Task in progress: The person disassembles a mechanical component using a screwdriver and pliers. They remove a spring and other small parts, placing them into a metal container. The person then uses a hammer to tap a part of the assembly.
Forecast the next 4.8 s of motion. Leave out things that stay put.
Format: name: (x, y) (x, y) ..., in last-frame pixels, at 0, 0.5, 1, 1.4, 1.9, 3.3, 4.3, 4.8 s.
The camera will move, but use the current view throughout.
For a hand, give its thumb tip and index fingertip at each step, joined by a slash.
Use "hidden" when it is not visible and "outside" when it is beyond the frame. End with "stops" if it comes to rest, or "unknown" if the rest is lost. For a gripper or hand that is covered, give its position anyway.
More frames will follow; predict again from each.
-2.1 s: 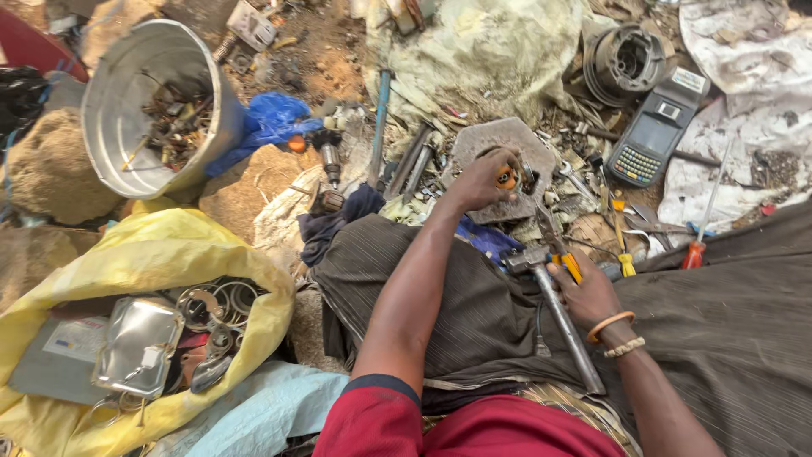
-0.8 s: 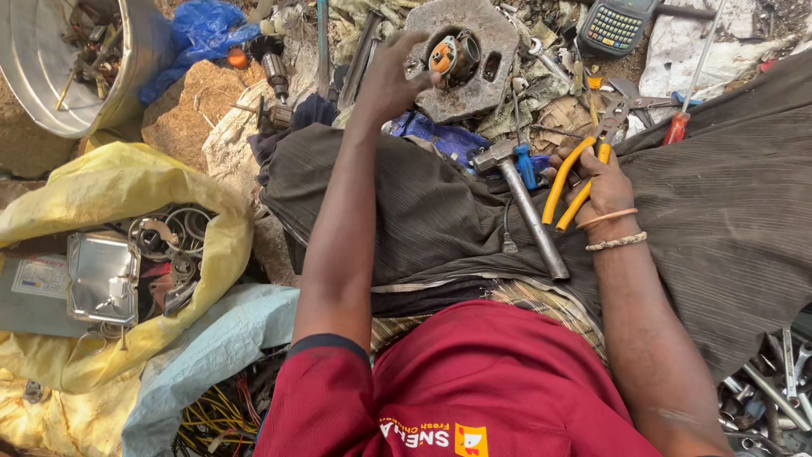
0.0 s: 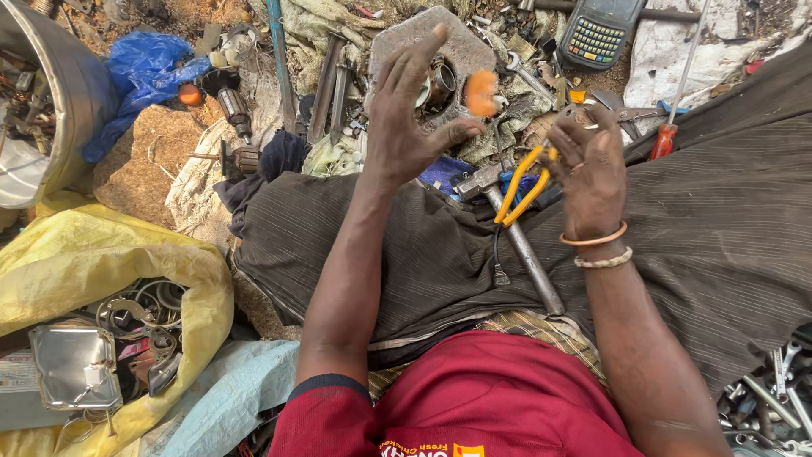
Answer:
orange round cap: (481, 93) (552, 297) hidden hidden hidden hidden hidden hidden
metal carburetor body: (438, 84) (438, 84) (434, 78) (429, 81) (456, 86) (475, 93) stops
black cable with metal fitting: hidden hidden hidden (491, 150) (480, 144) hidden hidden (498, 132)
left hand: (448, 97)/(408, 36) (369, 45)/(357, 35) (436, 107)/(416, 58) (428, 82)/(416, 73) (471, 96)/(450, 66) (491, 87)/(467, 66) (491, 90)/(469, 81) (490, 81)/(466, 90)
right hand: (594, 147)/(590, 121) (541, 279)/(524, 276) outside (585, 186)/(573, 175) (510, 143)/(536, 116) (480, 145)/(492, 132) (489, 137)/(490, 132) (483, 136)/(506, 120)

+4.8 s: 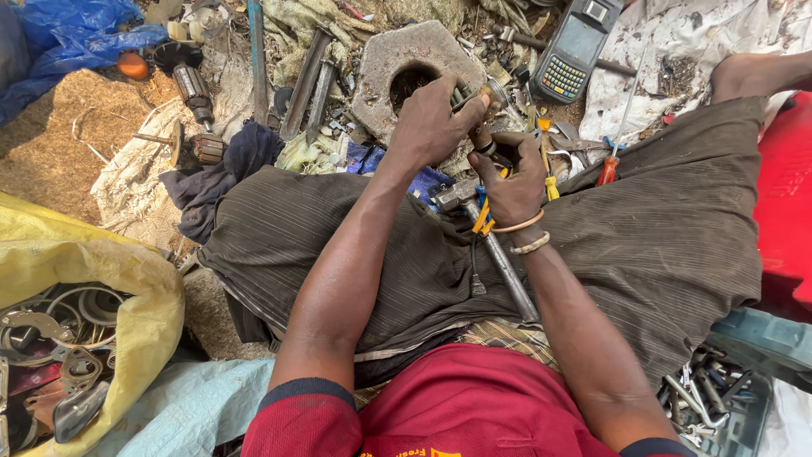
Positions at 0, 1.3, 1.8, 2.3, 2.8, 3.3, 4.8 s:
metal carburetor body: (475, 104) (418, 88) (414, 98) stops
black cable with metal fitting: (488, 147) (524, 181) (526, 193) hidden hidden hidden hidden
coil spring: hidden hidden hidden (523, 181) (521, 180) (507, 176) (546, 191)
small metal slide with needle: hidden (528, 157) (513, 171) (509, 163) (502, 154) (495, 146) (509, 163)
left hand: (487, 98)/(457, 105) (419, 85)/(397, 78) (516, 184)/(517, 148) (517, 173)/(514, 161) (506, 161)/(506, 147) (504, 152)/(503, 137) (511, 179)/(519, 154)
right hand: (477, 149)/(497, 137) (518, 195)/(525, 183) (510, 205)/(526, 188) (512, 192)/(527, 179) (518, 186)/(525, 165) (502, 181)/(518, 174) (527, 178)/(525, 177)

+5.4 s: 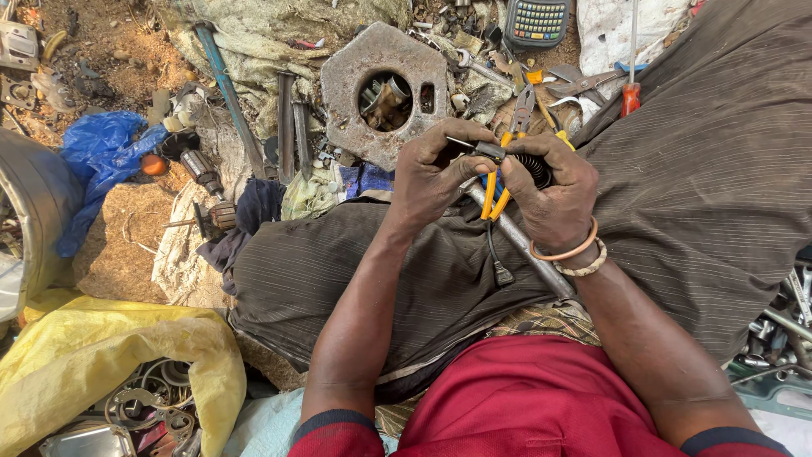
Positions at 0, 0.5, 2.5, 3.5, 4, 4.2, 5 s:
black cable with metal fitting: hidden hidden hidden (570, 184) (588, 209) (592, 214) hidden
coil spring: (535, 168) (546, 181) (545, 131) (627, 150) (649, 187) (658, 199) hidden
left hand: (492, 167)/(489, 139) (496, 169)/(490, 140) (88, 92)/outside (545, 203)/(539, 174) (556, 233)/(554, 216) (559, 243)/(556, 230) (306, 270)/(316, 244)
right hand: (502, 160)/(512, 151) (522, 175)/(525, 169) (540, 121)/(535, 116) (599, 168)/(600, 145) (618, 204)/(634, 178) (630, 209)/(647, 184) (416, 362)/(406, 351)

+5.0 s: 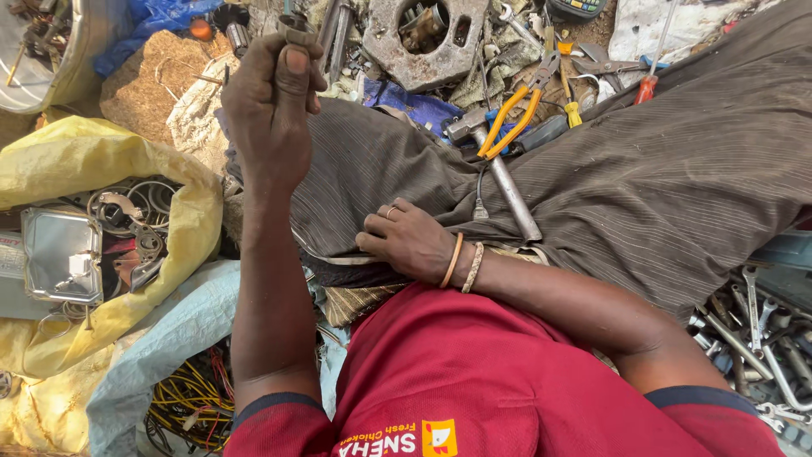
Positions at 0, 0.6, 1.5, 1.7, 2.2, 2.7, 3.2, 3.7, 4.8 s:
black cable with metal fitting: hidden hidden (498, 65) (527, 64) (523, 68) (540, 72) (533, 85) (454, 11) outside
coil spring: hidden hidden (594, 23) (604, 46) outside (577, 3) (593, 33) hidden hidden
left hand: (299, 58)/(315, 54) (194, 154)/(214, 161) (497, 84)/(498, 57) (510, 77)/(521, 47) (509, 88)/(516, 71) (511, 100)/(518, 67) (521, 88)/(520, 113) (461, 21)/(454, 11) outside
right hand: (372, 253)/(365, 240) (332, 335)/(342, 341) (538, 82)/(551, 41) (533, 68)/(542, 50) (524, 67)/(529, 44) (543, 76)/(544, 59) (527, 94)/(533, 60) (509, 127)/(515, 110) (476, 128)/(494, 111)

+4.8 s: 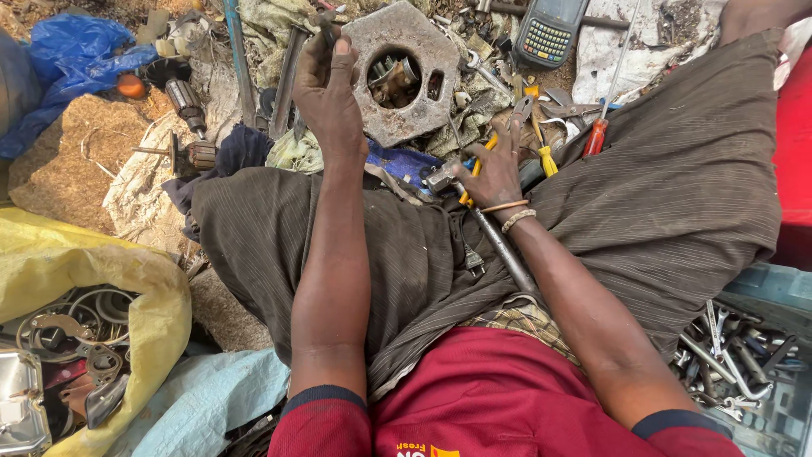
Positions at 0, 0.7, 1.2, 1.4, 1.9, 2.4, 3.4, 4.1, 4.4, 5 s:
yellow-handled pliers: (497, 142) (545, 111) stops
black cable with metal fitting: (325, 34) (479, 125) (501, 128) (508, 125) (532, 118) (528, 129) (471, 137) (472, 137) (453, 131) (439, 129)
dark blue rag: (228, 161) (228, 161) (228, 161) (228, 161) (228, 161) (244, 150) (213, 142) (213, 142) (213, 142) (239, 143)
left hand: (341, 50)/(335, 35) (461, 132)/(470, 118) (495, 147)/(496, 144) (496, 143)/(505, 158) (417, 79)/(447, 61) (235, 147)/(228, 142) (440, 130)/(449, 123) (472, 141)/(472, 84) (453, 106)/(430, 74) (250, 134)/(227, 97)
right hand: (454, 175)/(469, 155) (494, 126)/(491, 119) (518, 120)/(533, 82) (527, 122)/(530, 80) (580, 101)/(554, 100) (568, 102)/(548, 107) (478, 149)/(479, 134) (472, 153)/(470, 137) (469, 146)/(465, 129) (447, 137)/(449, 126)

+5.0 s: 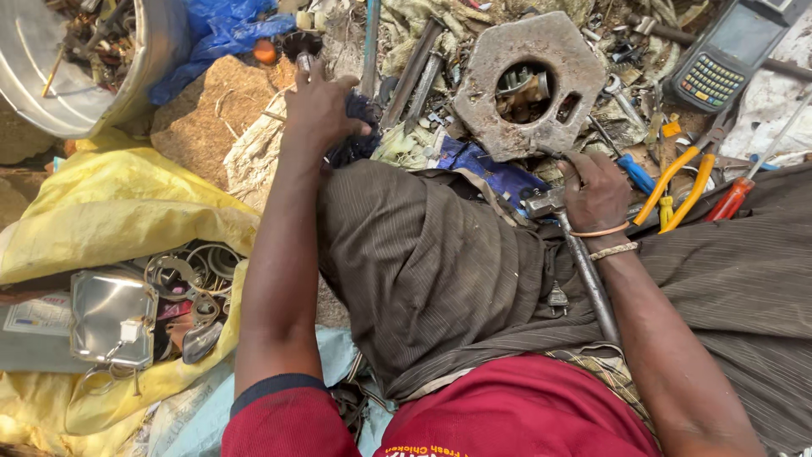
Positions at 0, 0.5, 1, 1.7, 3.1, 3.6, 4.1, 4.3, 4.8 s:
black cable with metal fitting: (558, 155) (561, 131) (560, 133) (567, 146) (565, 159) (547, 157) (566, 164) (575, 167) (600, 176)
dark blue rag: (354, 129) (294, 152) (268, 130) stops
flat steel chisel: (411, 72) (411, 72) (411, 72) (401, 52) (622, 155) (605, 147) (619, 140) (621, 128) (591, 117)
left hand: (365, 120)/(352, 80) (257, 154)/(243, 148) (385, 64)/(381, 61) (395, 66)/(383, 56) (534, 144)/(533, 129) (539, 155)/(539, 126) (585, 151)/(622, 98) (579, 141)/(606, 112) (574, 144)/(584, 118)
right hand: (563, 165)/(568, 154) (571, 149)/(573, 134) (569, 155)/(572, 138) (601, 141)/(613, 131) (606, 164)/(647, 145) (582, 158)/(614, 137) (581, 155)/(615, 125) (585, 153)/(642, 112) (565, 242)/(572, 231)

